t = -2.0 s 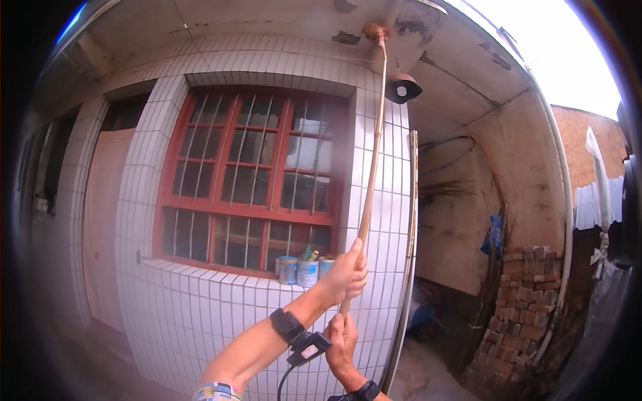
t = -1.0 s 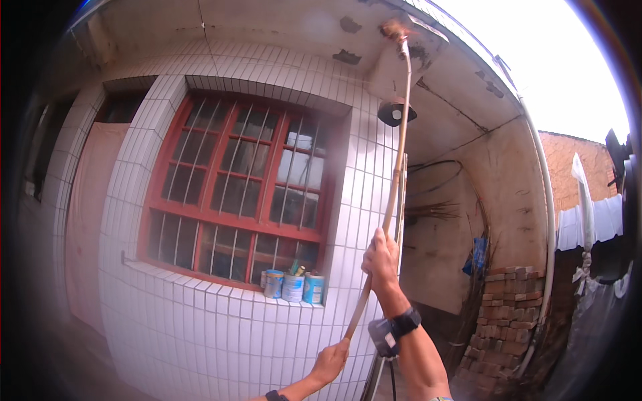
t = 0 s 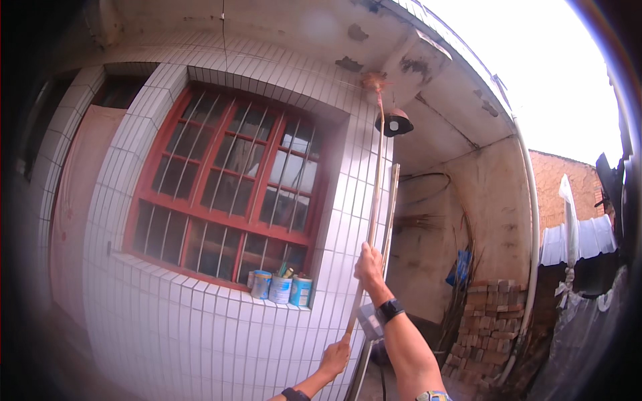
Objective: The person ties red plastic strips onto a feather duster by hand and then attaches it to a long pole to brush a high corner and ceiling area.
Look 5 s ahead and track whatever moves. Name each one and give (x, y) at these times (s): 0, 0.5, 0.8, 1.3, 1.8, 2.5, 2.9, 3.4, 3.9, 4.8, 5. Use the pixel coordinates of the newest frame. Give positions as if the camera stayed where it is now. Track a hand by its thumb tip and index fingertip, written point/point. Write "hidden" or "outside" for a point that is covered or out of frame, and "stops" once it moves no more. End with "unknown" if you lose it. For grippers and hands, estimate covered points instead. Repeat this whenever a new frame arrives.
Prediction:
long bamboo pole with feather duster head: (376, 200) (389, 198) (365, 207) (352, 224) (379, 250) (459, 247) (439, 233) (438, 236) (454, 237) (448, 244) (457, 239)
left hand: (347, 337)/(345, 356) (340, 345)/(336, 364) (326, 341)/(323, 360) (319, 361)/(320, 381) outside outside (387, 356)/(381, 365) (415, 332)/(413, 345) (432, 326)/(427, 335) (433, 321)/(430, 330) (437, 320)/(434, 330)
right hand: (366, 243)/(364, 255) (371, 248)/(368, 260) (352, 250)/(348, 261) (338, 270)/(337, 281) (348, 364)/(347, 375) (426, 332)/(423, 341) (423, 282)/(421, 291) (430, 267)/(429, 275) (451, 262)/(449, 272) (439, 265)/(438, 273) (451, 263)/(451, 271)

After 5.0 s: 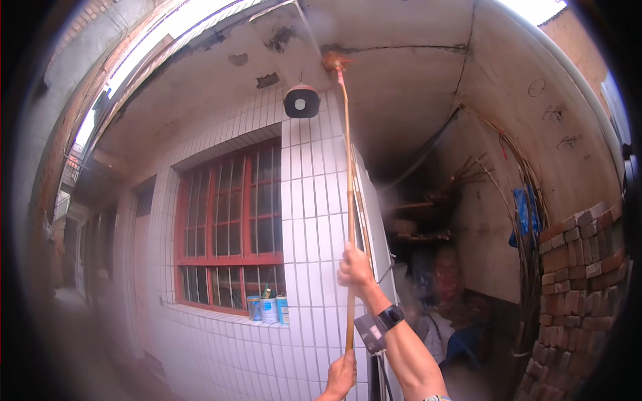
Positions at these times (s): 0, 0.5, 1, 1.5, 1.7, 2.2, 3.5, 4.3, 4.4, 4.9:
long bamboo pole with feather duster head: (350, 195) (346, 195) (360, 179) (357, 201) (369, 199) (367, 201) (389, 192) (388, 222) (384, 227) (370, 250)
left hand: (348, 351)/(353, 366) (357, 400)/outside (359, 373)/(362, 384) (360, 392)/outside (361, 381)/(368, 396) (361, 339)/(367, 359) (388, 296)/(393, 320) (384, 331)/(392, 349) (379, 338)/(387, 355) (359, 318)/(364, 334)
right hand: (349, 244)/(350, 259) (348, 276)/(352, 296) (357, 244)/(359, 265) (368, 271)/(372, 291) (369, 260)/(370, 281) (363, 280)/(355, 295) (384, 241)/(383, 261) (385, 274)/(380, 295) (381, 281)/(377, 302) (360, 270)/(356, 286)

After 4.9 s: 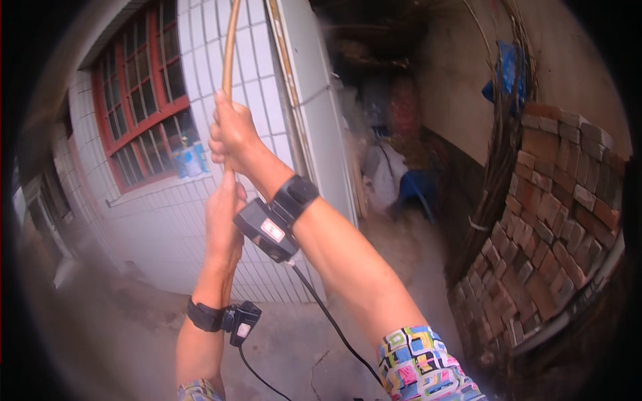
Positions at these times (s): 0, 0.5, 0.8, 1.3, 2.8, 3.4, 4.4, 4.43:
long bamboo pole with feather duster head: (229, 55) (281, 144) (315, 123) (318, 36) (321, 62) (337, 58) (324, 63) (326, 60)
left hand: (224, 174)/(239, 198) (284, 154)/(297, 171) (324, 135)/(331, 151) (331, 132)/(340, 145) (353, 185)/(351, 194) (348, 150)/(354, 163) (343, 167)/(345, 177) (345, 160)/(345, 171)
right hand: (220, 92)/(217, 119) (275, 123)/(269, 137) (306, 105)/(301, 115) (324, 82)/(321, 97) (342, 120)/(341, 132) (335, 89)/(335, 100) (330, 99)/(331, 111) (330, 93)/(330, 105)

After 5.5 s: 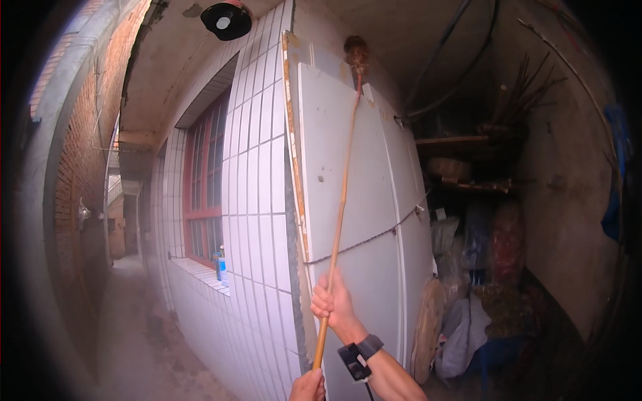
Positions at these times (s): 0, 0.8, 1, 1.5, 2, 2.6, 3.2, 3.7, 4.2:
long bamboo pole with feather duster head: (342, 206) (365, 171) (367, 169) (352, 186) (349, 162) (363, 162) (387, 170) (368, 169) (373, 178)
left hand: (320, 366)/(322, 385) (358, 315)/(362, 329) (351, 297)/(353, 311) (340, 344)/(343, 359) (357, 346)/(364, 360) (371, 314)/(375, 328) (382, 308)/(383, 322) (380, 338)/(385, 357) (393, 320)/(397, 337)
right hand: (341, 267)/(328, 285) (370, 212)/(360, 228) (366, 202)/(356, 217) (353, 229)/(344, 248) (358, 235)/(351, 258) (372, 223)/(366, 242) (389, 220)/(383, 236) (379, 257)/(376, 276) (389, 246)/(385, 263)

